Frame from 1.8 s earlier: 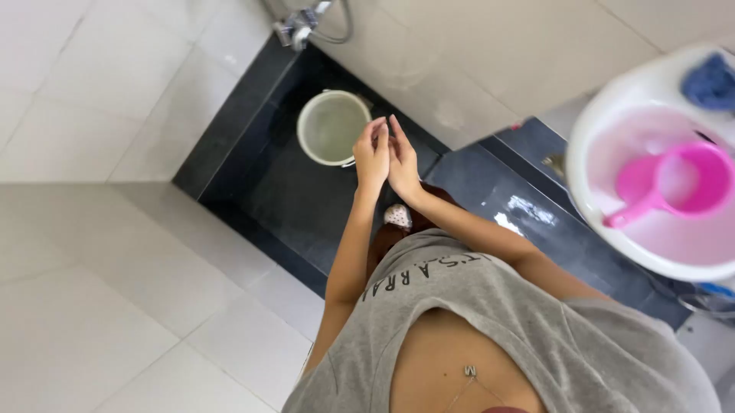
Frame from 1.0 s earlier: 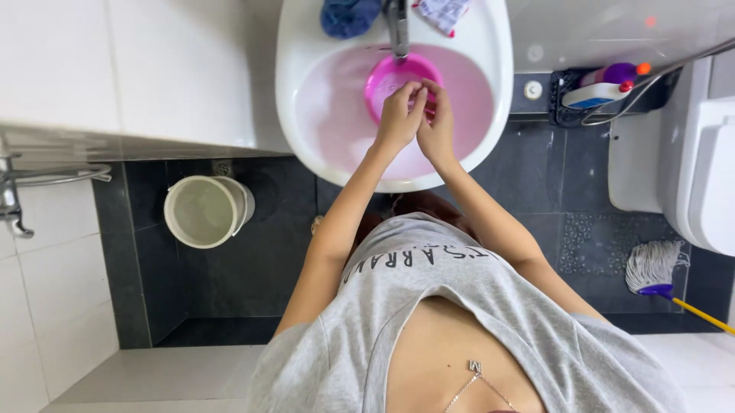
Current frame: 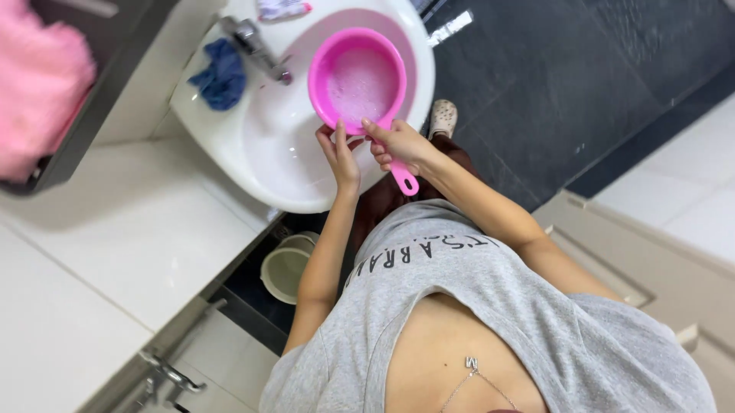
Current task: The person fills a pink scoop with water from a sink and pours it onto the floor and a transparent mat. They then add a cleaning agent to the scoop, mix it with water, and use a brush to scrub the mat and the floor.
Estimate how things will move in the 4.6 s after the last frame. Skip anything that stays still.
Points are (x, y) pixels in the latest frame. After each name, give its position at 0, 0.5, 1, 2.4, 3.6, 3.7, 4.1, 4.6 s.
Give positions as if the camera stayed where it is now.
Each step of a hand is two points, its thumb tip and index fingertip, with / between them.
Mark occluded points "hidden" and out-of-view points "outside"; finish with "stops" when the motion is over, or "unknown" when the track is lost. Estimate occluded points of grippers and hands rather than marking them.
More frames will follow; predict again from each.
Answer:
pink plastic scoop: (359, 85) (608, 63) (705, 133) (640, 104) outside outside outside outside
left hand: (337, 125)/(335, 121) (542, 91)/(537, 92) (692, 152)/(662, 149) (640, 96)/(627, 109) outside/(729, 80) outside outside outside
right hand: (366, 120)/(371, 141) (588, 114)/(579, 127) (672, 142)/(660, 140) (609, 114)/(602, 113) (734, 80)/(723, 78) outside outside outside

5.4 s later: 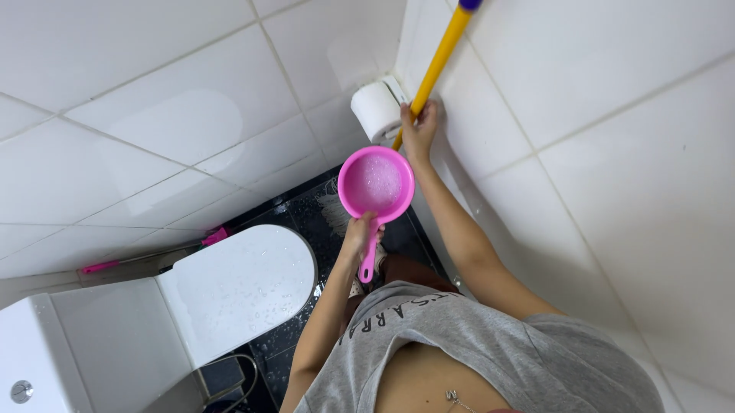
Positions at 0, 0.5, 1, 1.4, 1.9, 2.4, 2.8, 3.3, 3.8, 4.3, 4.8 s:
pink plastic scoop: (376, 189) (324, 228) (248, 279) (203, 259) (171, 279) (168, 284) (227, 271) (302, 264) (340, 253) (335, 240) (340, 244)
yellow-handled mop: (427, 87) (352, 162) (222, 183) (140, 171) (84, 226) (247, 246) stops
left hand: (373, 211)/(380, 219) (333, 250)/(342, 253) (266, 297)/(279, 295) (227, 277)/(237, 275) (196, 282)/(205, 275) (193, 286)/(200, 278) (246, 276)/(252, 271) (313, 280)/(320, 279) (344, 268)/(353, 270) (342, 251)/(347, 251) (344, 257)/(350, 260)
right hand: (400, 107)/(417, 96) (328, 183)/(344, 198) (185, 207)/(213, 217) (87, 205)/(123, 213) (37, 254)/(75, 251) (66, 257)/(67, 250) (215, 231)/(218, 235) (316, 233)/(317, 234) (346, 224)/(344, 224) (339, 214)/(338, 214) (328, 217)/(327, 207)

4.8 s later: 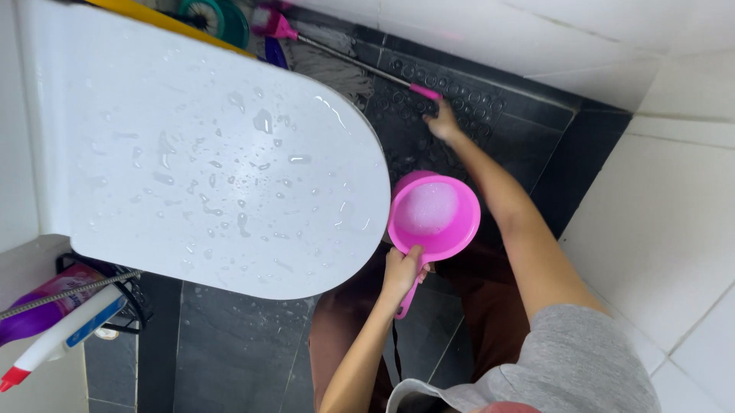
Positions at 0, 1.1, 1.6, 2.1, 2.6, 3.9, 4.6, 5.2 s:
pink plastic scoop: (433, 219) (476, 261) (368, 283) (393, 300) (374, 283) (303, 250) (216, 250) (216, 250)
pink long-handled scrub brush: (350, 60) (154, 51) (58, 12) hidden hidden hidden hidden hidden
transparent suction mat: (442, 120) (442, 120) (442, 120) (442, 120) (442, 120) (442, 120) (442, 120) (401, 268)
left hand: (420, 245)/(427, 262) (451, 323)/(464, 340) (343, 366)/(362, 380) (367, 379)/(382, 397) (372, 366)/(387, 373) (252, 349)/(253, 324) (349, 276)/(343, 266) (350, 250)/(328, 241)
right hand: (424, 115)/(434, 96) (303, 63)/(302, 46) (189, 23)/(209, 30) (457, 156)/(454, 145) (473, 320)/(463, 312) (268, 352)/(282, 316) (424, 287)/(432, 282) (422, 270)/(422, 273)

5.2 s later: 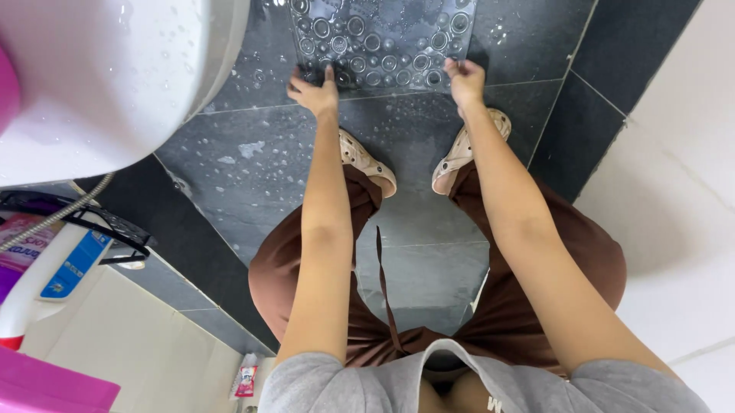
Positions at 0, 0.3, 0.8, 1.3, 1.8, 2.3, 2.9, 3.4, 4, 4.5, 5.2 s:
pink plastic scoop: (7, 98) (7, 98) (7, 98) (7, 98) (7, 98) outside hidden hidden outside outside (390, 212)
transparent suction mat: (385, 44) (371, 80) hidden hidden outside outside hidden hidden (42, 144) outside outside
left hand: (331, 68)/(297, 68) (339, 93)/(304, 98) (310, 203)/(320, 190) outside outside outside unknown
right hand: (448, 58)/(450, 63) (438, 71)/(431, 91) (607, 235)/(579, 281) outside (149, 308)/(188, 257) outside/(25, 308) unknown

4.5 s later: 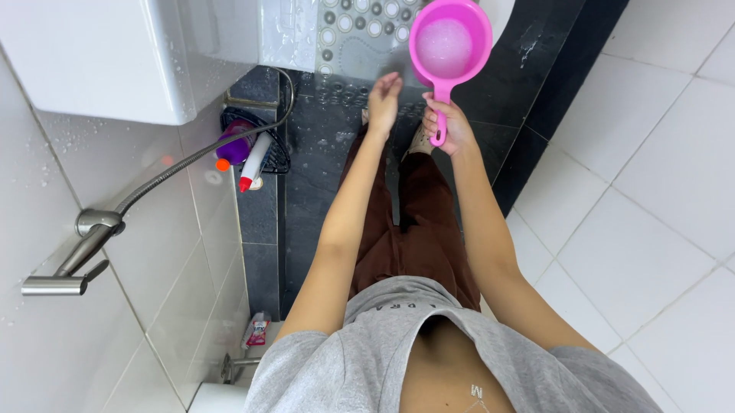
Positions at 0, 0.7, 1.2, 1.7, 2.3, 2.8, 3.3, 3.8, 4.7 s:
pink plastic scoop: (450, 46) (522, 114) (583, 81) (691, 3) (604, 116) (677, 132) (517, 188) (532, 215) (491, 283)
left hand: (398, 79)/(394, 71) (496, 122)/(484, 129) (567, 96)/(570, 101) (659, 34)/(641, 42) (603, 114)/(599, 121) (661, 138)/(639, 134) (504, 187)/(493, 191) (513, 215)/(501, 209) (486, 279)/(478, 273)
right hand: (431, 99)/(425, 94) (497, 135)/(492, 141) (548, 100)/(540, 99) (637, 40)/(628, 40) (588, 110)/(578, 105) (644, 137)/(638, 123) (489, 183)/(483, 177) (502, 211)/(502, 202) (481, 276)/(481, 268)

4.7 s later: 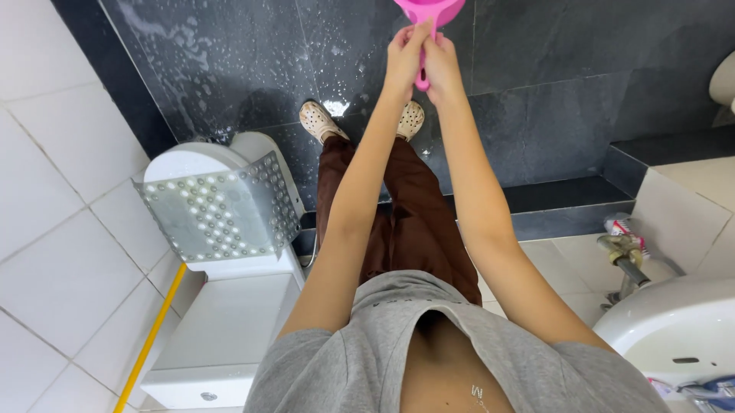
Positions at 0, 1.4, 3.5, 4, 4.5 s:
pink plastic scoop: (428, 11) outside (672, 320) (677, 321) (670, 318)
left hand: (424, 24)/(429, 28) outside (701, 310)/(707, 327) (703, 310)/(714, 329) (696, 305)/(712, 320)
right hand: (426, 27)/(411, 34) outside unknown

